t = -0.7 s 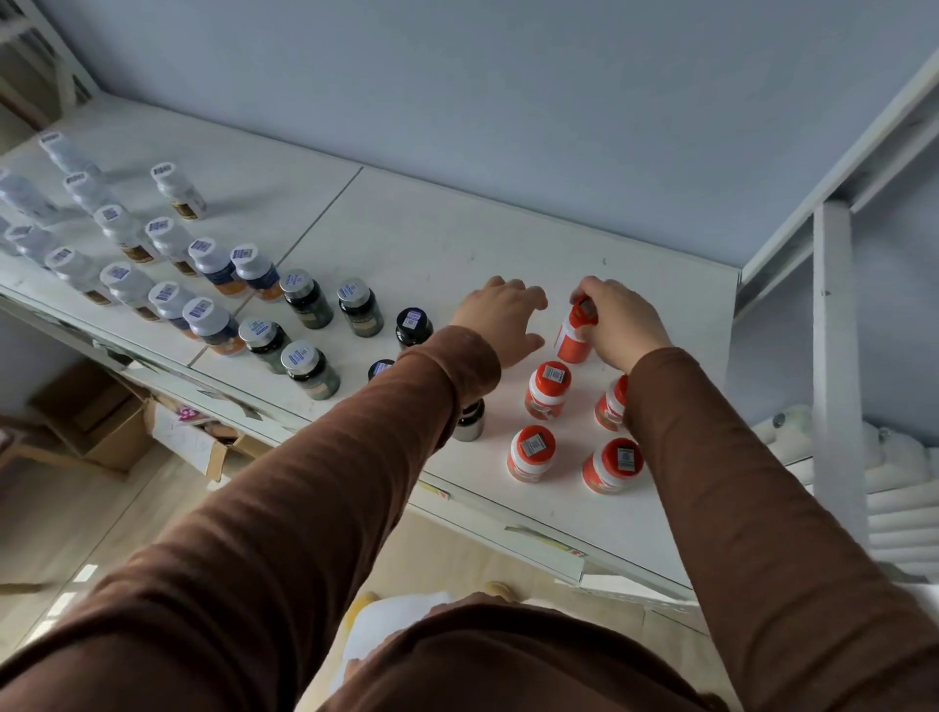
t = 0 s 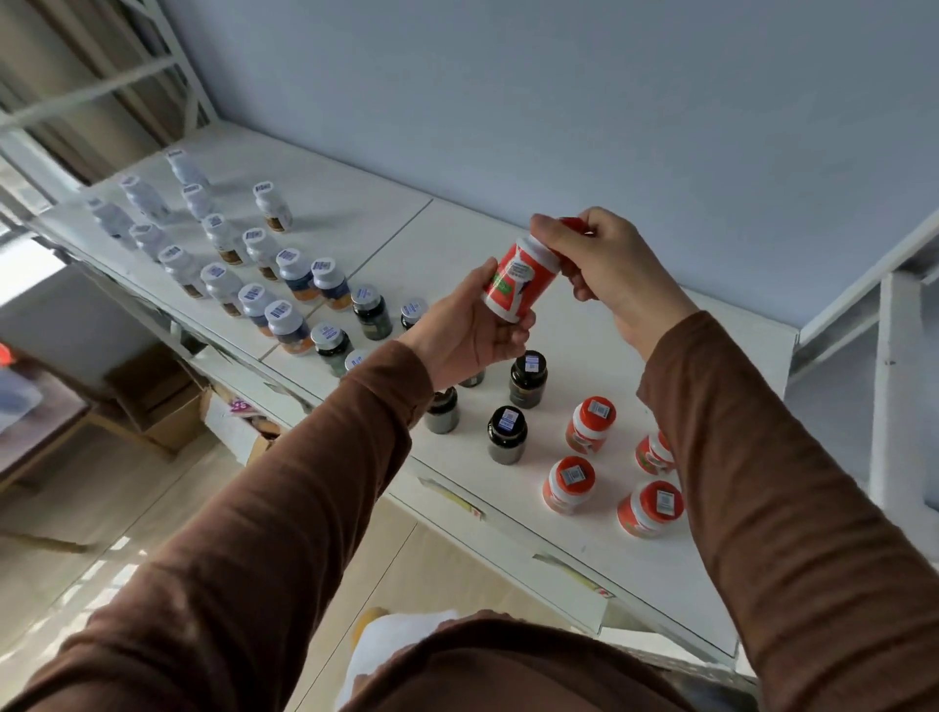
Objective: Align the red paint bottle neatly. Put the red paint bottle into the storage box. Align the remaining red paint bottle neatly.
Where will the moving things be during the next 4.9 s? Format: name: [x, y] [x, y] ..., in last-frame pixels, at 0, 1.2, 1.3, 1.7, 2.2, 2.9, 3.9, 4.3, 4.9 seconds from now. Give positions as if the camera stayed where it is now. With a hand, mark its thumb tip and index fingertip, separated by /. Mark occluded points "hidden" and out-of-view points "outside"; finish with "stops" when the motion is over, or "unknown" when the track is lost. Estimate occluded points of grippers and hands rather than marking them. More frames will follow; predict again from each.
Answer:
red paint bottle: [525, 273] outside outside outside outside outside stops
left hand: [499, 265]/[534, 298] outside outside outside outside outside outside outside [52, 451]/[73, 398]
right hand: [539, 212]/[553, 240] outside outside outside outside outside outside outside [81, 469]/[109, 435]

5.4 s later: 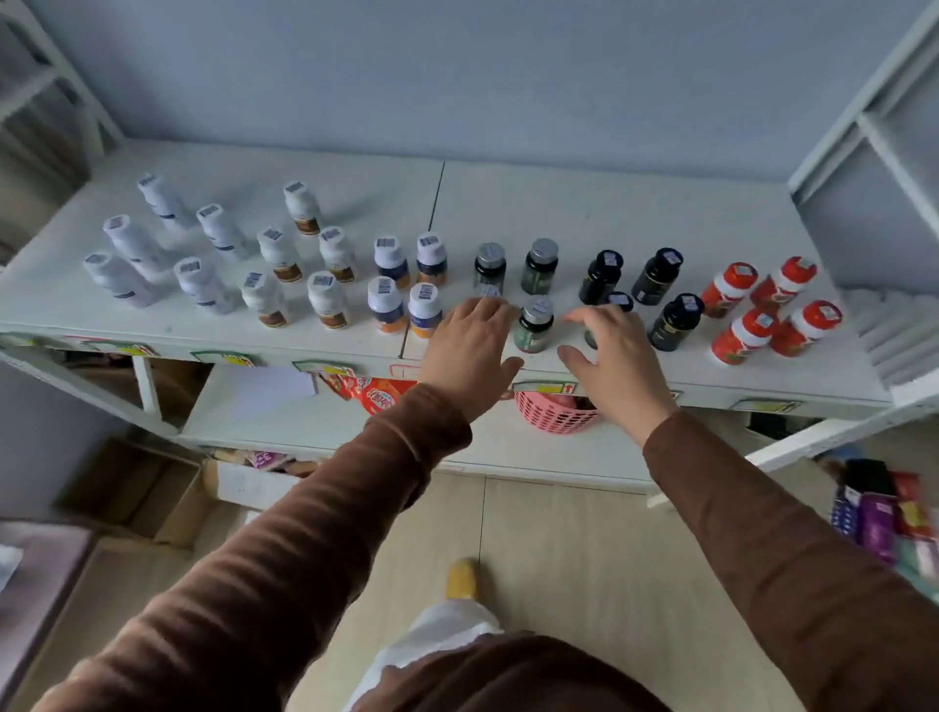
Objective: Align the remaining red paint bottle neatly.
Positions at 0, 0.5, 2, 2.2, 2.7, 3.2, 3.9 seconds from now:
red paint bottle: [805, 327] [805, 327] [853, 260] [873, 268] [822, 328] stops
red paint bottle: [782, 283] [782, 283] [782, 283] [782, 283] [782, 283] [810, 254] [855, 219]
left hand: [517, 358]/[513, 313] [699, 324]/[700, 284] [850, 244]/[845, 255] [854, 295]/[842, 272] [804, 272]/[802, 253] [802, 260]/[789, 233] [859, 226]/[838, 219]
right hand: [563, 349]/[566, 320] [747, 304]/[740, 282] [878, 217]/[878, 234] [859, 281]/[866, 256] [816, 306]/[812, 280] [830, 239]/[815, 223] [880, 185]/[867, 178]

